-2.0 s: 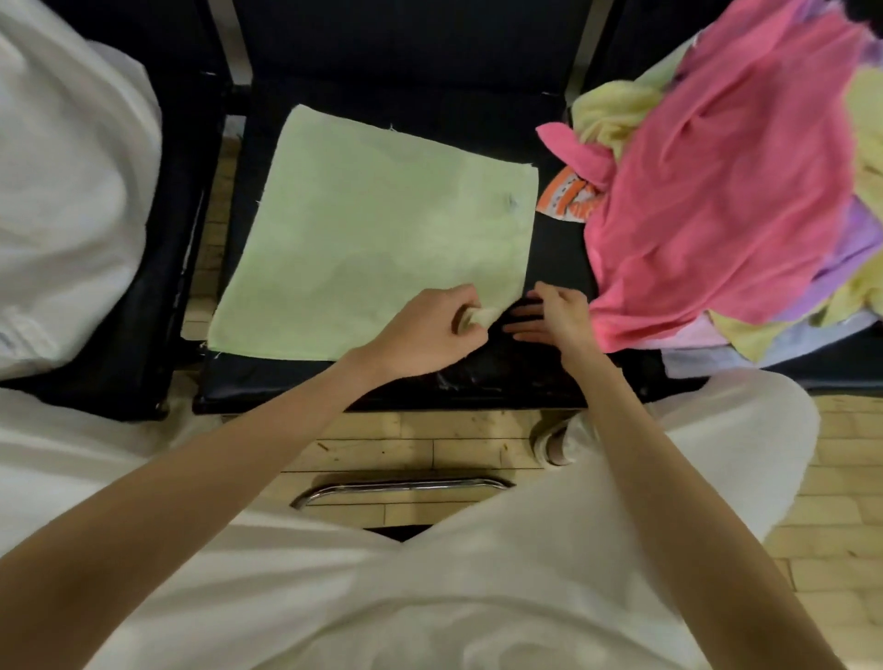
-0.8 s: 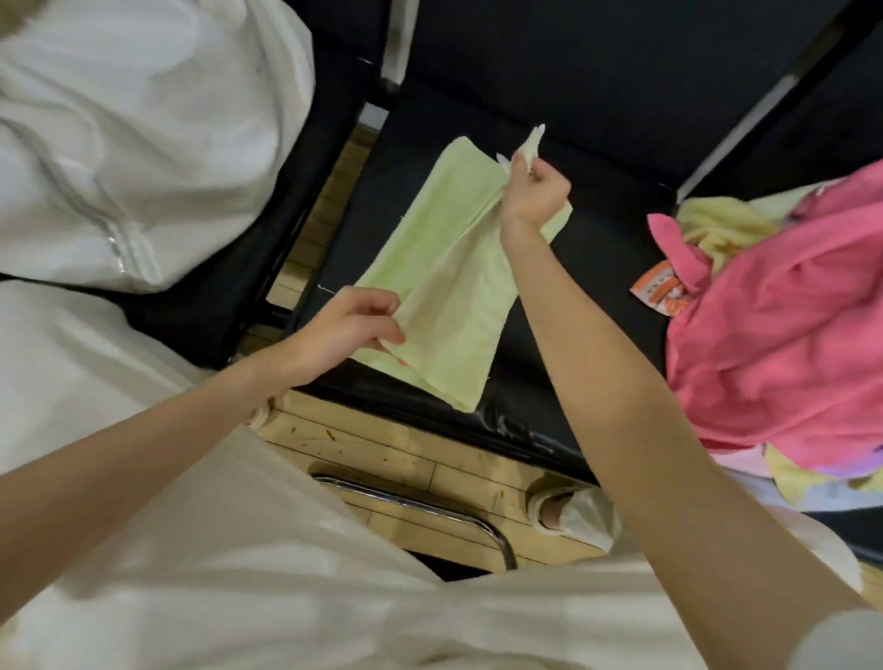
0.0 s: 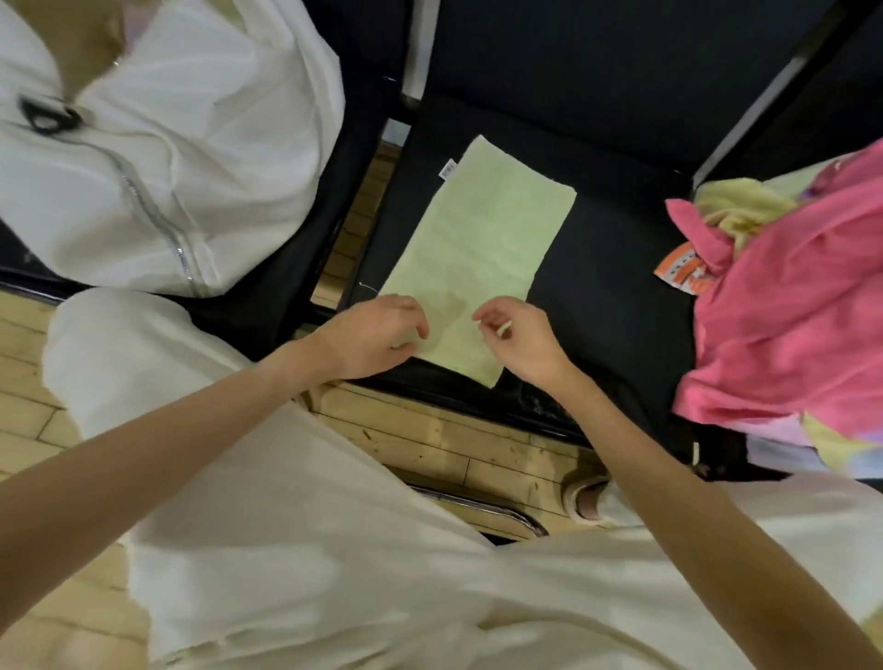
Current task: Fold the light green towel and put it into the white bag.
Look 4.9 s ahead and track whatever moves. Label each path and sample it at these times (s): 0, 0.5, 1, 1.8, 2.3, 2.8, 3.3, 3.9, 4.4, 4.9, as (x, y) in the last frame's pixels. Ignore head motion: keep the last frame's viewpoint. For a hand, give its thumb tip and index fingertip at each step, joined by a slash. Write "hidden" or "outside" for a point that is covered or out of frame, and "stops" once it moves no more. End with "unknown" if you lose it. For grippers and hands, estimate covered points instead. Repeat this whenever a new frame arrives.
light green towel: (472, 256) (485, 261) (516, 288) (509, 291) (514, 288) (514, 314) (498, 305) (497, 304) (303, 129) outside
left hand: (416, 340)/(427, 331) (431, 347)/(424, 333) (451, 346)/(444, 350) (466, 282)/(449, 269) (444, 345)/(466, 309) (461, 325)/(461, 327) (463, 267)/(443, 237) (456, 288)/(438, 281) (233, 81)/(201, 52) outside
right hand: (487, 330)/(471, 323) (505, 387)/(493, 378) (554, 363)/(557, 370) (564, 320)/(574, 320) (545, 368)/(529, 330) (556, 347)/(550, 342) (549, 296)/(561, 292) (539, 289)/(555, 305) (377, 143)/(378, 143) outside

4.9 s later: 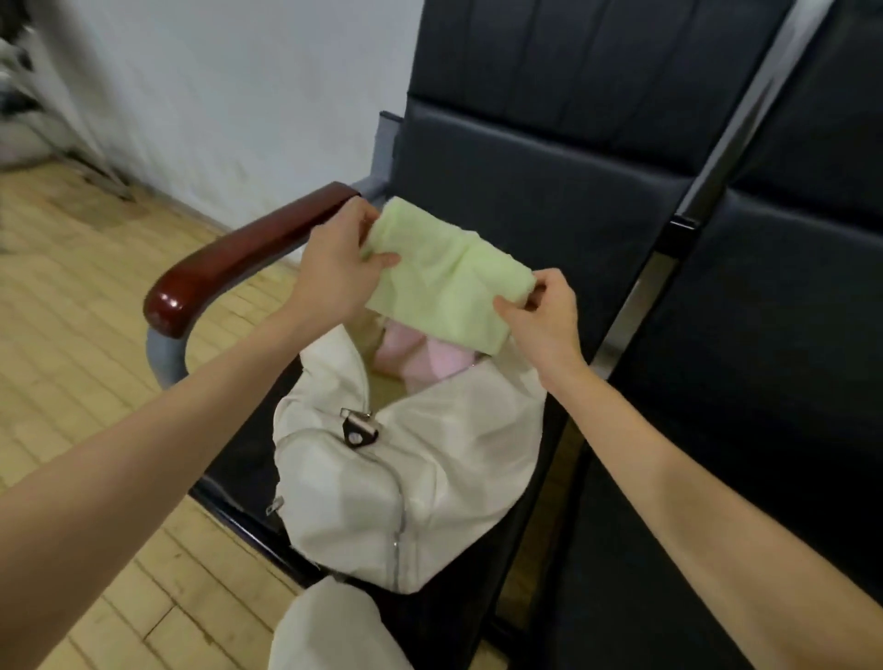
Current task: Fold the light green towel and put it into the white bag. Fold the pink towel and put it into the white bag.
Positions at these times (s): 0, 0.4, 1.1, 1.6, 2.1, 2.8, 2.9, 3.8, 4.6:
light green towel: (444, 276) (419, 346) (393, 380) hidden hidden hidden hidden hidden hidden
left hand: (398, 252)/(382, 229) (404, 316)/(401, 300) (399, 319)/(394, 317) (606, 386)/(599, 336) outside outside outside (874, 651)/outside (732, 636)/(747, 618)
right hand: (496, 299)/(516, 284) (452, 344)/(457, 339) (471, 337)/(477, 338) (752, 441)/(771, 378) outside outside outside outside outside

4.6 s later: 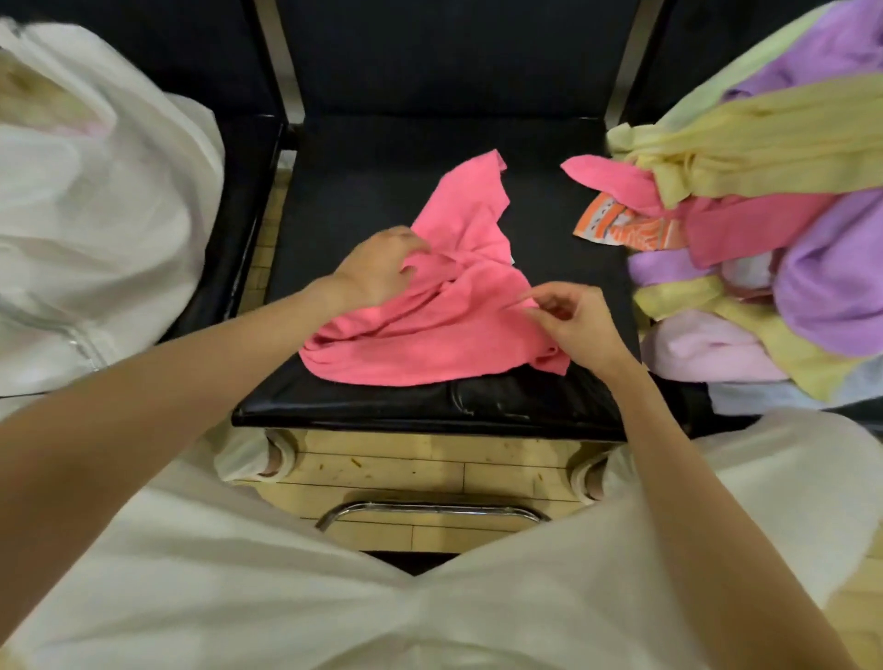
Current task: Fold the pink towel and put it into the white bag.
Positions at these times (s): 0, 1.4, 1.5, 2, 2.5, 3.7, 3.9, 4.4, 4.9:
pink towel: (441, 304) (485, 295) (488, 292) (491, 286) (496, 282) (443, 311) (439, 320) (431, 336) (401, 290)
left hand: (402, 271)/(420, 254) (474, 308)/(478, 301) (472, 310)/(481, 297) (489, 303)/(497, 306) (504, 294)/(508, 288) (328, 344)/(324, 336) (329, 350)/(327, 346) (287, 336)/(278, 342) (130, 69)/(105, 49)
right hand: (525, 314)/(518, 307) (517, 330)/(519, 329) (515, 344)/(516, 339) (523, 344)/(523, 341) (532, 308)/(550, 287) (534, 311)/(525, 302) (535, 303)/(526, 293) (561, 288)/(555, 285) (681, 139)/(657, 149)

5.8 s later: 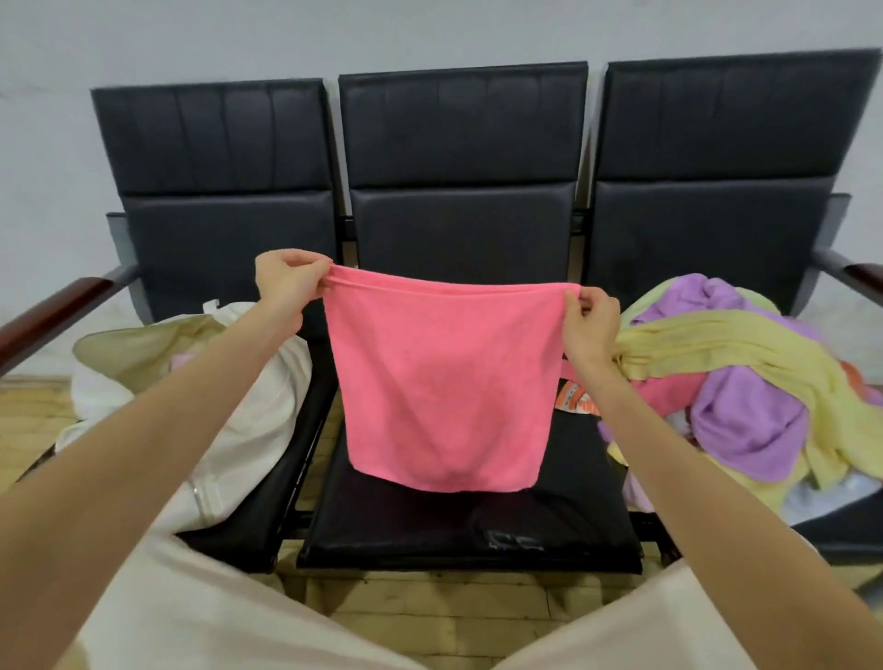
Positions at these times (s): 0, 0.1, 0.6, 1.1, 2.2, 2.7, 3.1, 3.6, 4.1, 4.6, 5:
pink towel: (444, 380) (446, 370) (459, 295) (444, 426) (432, 422) (434, 427) (411, 430) (396, 435) (403, 426) (408, 431) (419, 439)
left hand: (321, 269)/(331, 264) (329, 254)/(343, 249) (336, 268)/(352, 264) (332, 486)/(339, 490) (501, 466)/(485, 477) (497, 486)/(496, 489) (427, 482)/(416, 483) (344, 488)/(338, 497) (348, 501)/(358, 489) (369, 510)/(367, 503) (372, 513)/(369, 516)
right hand: (574, 292)/(569, 295) (573, 287)/(568, 290) (569, 276)/(565, 280) (527, 462)/(526, 465) (546, 434)/(549, 442) (529, 390)/(533, 394) (462, 360)/(465, 359) (393, 367)/(392, 374) (416, 471)/(412, 468) (436, 522)/(432, 518) (455, 494)/(466, 500)

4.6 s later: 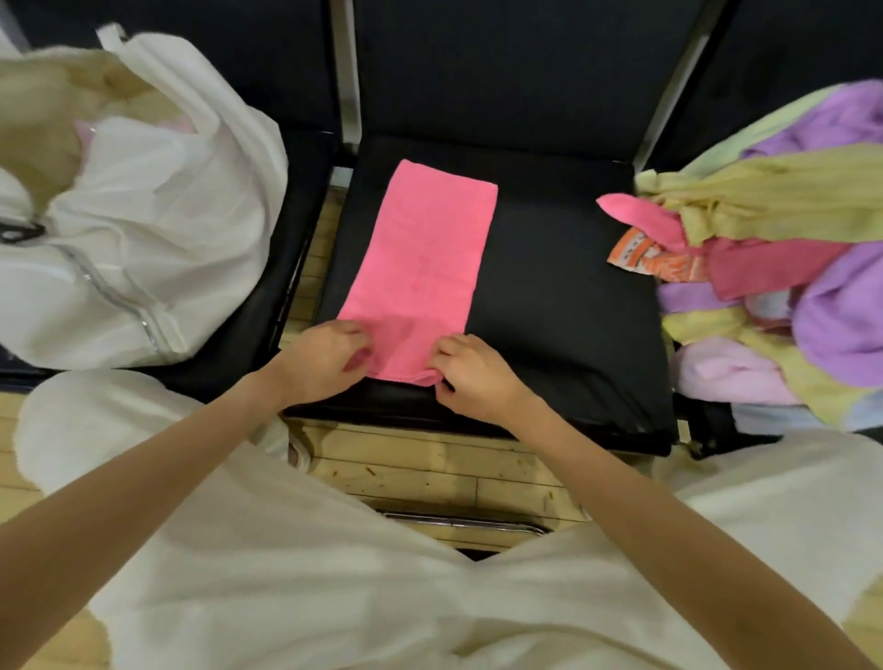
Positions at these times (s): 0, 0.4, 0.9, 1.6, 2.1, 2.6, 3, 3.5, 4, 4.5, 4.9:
pink towel: (422, 273) (437, 288) (454, 320) (453, 311) (458, 312) (459, 327) (461, 323) (397, 279) (42, 78) outside (69, 193)
left hand: (370, 367)/(367, 357) (373, 372)/(370, 375) (411, 309)/(407, 300) (415, 379)/(424, 347) (404, 350)/(408, 349) (413, 289)/(405, 266) (422, 313)/(389, 305) (358, 268)/(333, 268) outside outside (26, 176)/(18, 169)
right hand: (449, 385)/(443, 379) (478, 362)/(491, 370) (514, 326)/(514, 337) (493, 384)/(483, 347) (508, 353)/(520, 360) (511, 306)/(519, 297) (503, 311)/(525, 324) (429, 262)/(450, 264) (120, 98)/(146, 72) (68, 89)/(57, 69) (118, 201)/(134, 178)

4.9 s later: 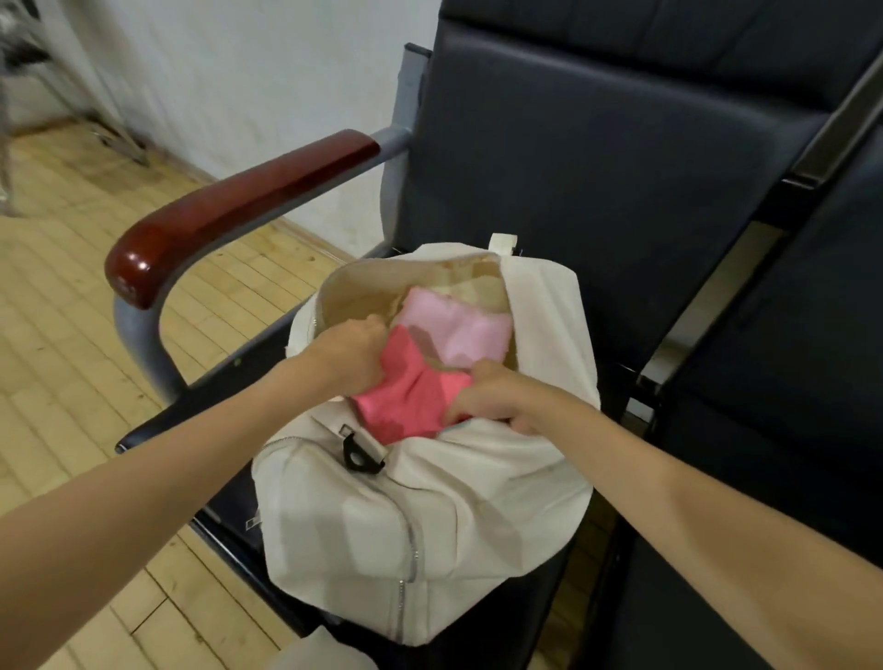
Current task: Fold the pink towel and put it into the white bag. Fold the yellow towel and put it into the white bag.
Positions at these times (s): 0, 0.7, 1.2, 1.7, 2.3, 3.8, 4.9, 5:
pink towel: (407, 390) (392, 439) (378, 434) hidden hidden hidden hidden hidden
left hand: (375, 353)/(369, 339) (339, 412)/(324, 421) (388, 387)/(370, 388) (738, 500)/(706, 439) outside outside outside outside
right hand: (449, 421)/(460, 384) (441, 456)/(454, 455) (458, 400)/(467, 409) outside unknown

